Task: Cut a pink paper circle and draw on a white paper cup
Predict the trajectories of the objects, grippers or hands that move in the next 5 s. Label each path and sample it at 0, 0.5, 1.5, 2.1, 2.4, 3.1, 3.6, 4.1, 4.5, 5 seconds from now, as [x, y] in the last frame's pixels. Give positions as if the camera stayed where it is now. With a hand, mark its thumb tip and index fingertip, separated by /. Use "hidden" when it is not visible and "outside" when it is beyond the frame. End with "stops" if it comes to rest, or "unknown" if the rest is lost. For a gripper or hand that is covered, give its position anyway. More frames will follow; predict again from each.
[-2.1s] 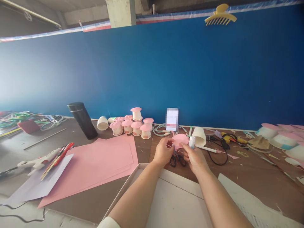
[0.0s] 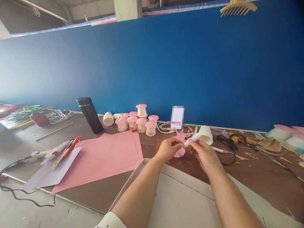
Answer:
white glue stick: [192, 140] [191, 140] [191, 142] [184, 143] [186, 143] [188, 142] [184, 145] [181, 146] [180, 147] [183, 146]
clear glue stick cap: [186, 144] [184, 144] hidden hidden hidden hidden hidden [160, 142] hidden hidden
left hand: [183, 144]/[183, 145] [187, 147]/[184, 149] [163, 145]/[162, 145] [173, 157]/[175, 156] [174, 154]/[176, 153] [180, 152]/[177, 151] [173, 150]/[173, 153] stops
right hand: [189, 139]/[187, 141] [187, 138]/[186, 141] [186, 140]/[185, 140] [181, 142]/[179, 144] [182, 140]/[181, 142] [186, 138]/[186, 140] [181, 147]/[182, 148] [179, 149]/[180, 150] [179, 151]/[177, 149] [181, 150]/[182, 151]

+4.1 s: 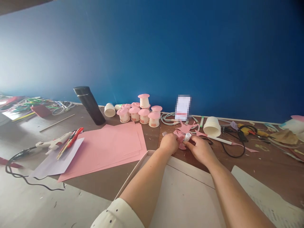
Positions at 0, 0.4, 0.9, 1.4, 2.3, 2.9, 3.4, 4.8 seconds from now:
white glue stick: [187, 138] [185, 139] [188, 138] [187, 138] [192, 135] [205, 135] [201, 140] [202, 138]
right hand: [185, 141]/[185, 141] [184, 142]/[182, 141] [186, 142]/[187, 143] [184, 141]/[185, 139] [189, 136]/[190, 135] [201, 132]/[200, 136] [198, 135]/[198, 138] [198, 133]/[198, 136]

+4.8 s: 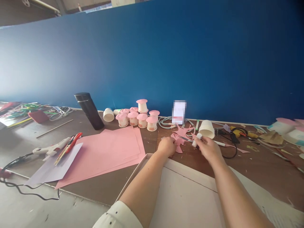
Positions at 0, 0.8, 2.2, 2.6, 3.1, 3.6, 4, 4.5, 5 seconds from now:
pink paper circle: [179, 146] [184, 138] [187, 127] [187, 128] [188, 128] [186, 129] [189, 129] [192, 132] [190, 133]
white glue stick: [197, 140] [188, 144] stops
left hand: [175, 144]/[175, 147] [181, 137]/[184, 136] [179, 129]/[180, 133] [181, 129]/[180, 133] [183, 131]/[180, 133] [184, 132]/[180, 134] [187, 132]/[181, 131] [190, 136]/[185, 133] [189, 135]/[184, 140]
right hand: [193, 136]/[194, 139] [188, 132]/[186, 140] [192, 131]/[189, 135] [191, 132]/[190, 135] [191, 131]/[190, 135] [189, 132]/[190, 135] [187, 132]/[185, 131] stops

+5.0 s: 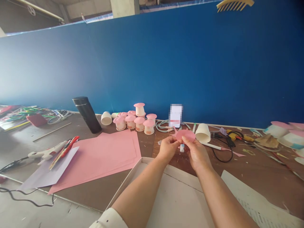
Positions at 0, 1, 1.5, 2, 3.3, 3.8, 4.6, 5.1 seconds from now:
left hand: [184, 139]/[180, 143] [184, 139]/[181, 143] [183, 139]/[179, 143] [182, 139]/[180, 143] [170, 134]/[170, 134] [179, 137]/[176, 140] [179, 139]/[178, 140] [180, 137]/[179, 136]
right hand: [183, 136]/[181, 136] [185, 134]/[183, 133] [181, 136]/[180, 137] [181, 137]/[181, 138] [183, 137]/[184, 136] [186, 134]/[184, 134] [185, 136]/[184, 136] [188, 135]/[188, 136]

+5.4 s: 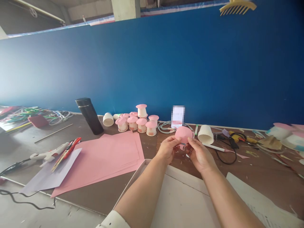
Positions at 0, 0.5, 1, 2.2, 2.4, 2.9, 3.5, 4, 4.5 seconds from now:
pink paper circle: [184, 134] [186, 137] [184, 140] [183, 141] [182, 141] [184, 139] [151, 125] stops
left hand: [182, 137]/[181, 138] [186, 140]/[183, 142] [181, 137]/[179, 141] [182, 139]/[182, 141] [182, 139]/[182, 140] [181, 138]/[177, 141] [151, 128]/[150, 128] [150, 125]/[150, 127] [150, 126]/[151, 128]

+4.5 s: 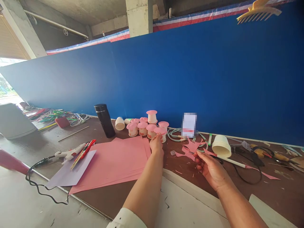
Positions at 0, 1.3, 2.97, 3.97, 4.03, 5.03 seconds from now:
white paper cup: hidden hidden [222, 143] hidden hidden [185, 146]
left hand: [161, 132]/[161, 135] [162, 143]/[162, 148] [190, 163]/[191, 165] [191, 164]/[193, 167] [191, 164]/[193, 167] [190, 153]/[182, 145]
right hand: [196, 151]/[196, 152] [184, 157]/[186, 160] [225, 140]/[223, 142] unknown

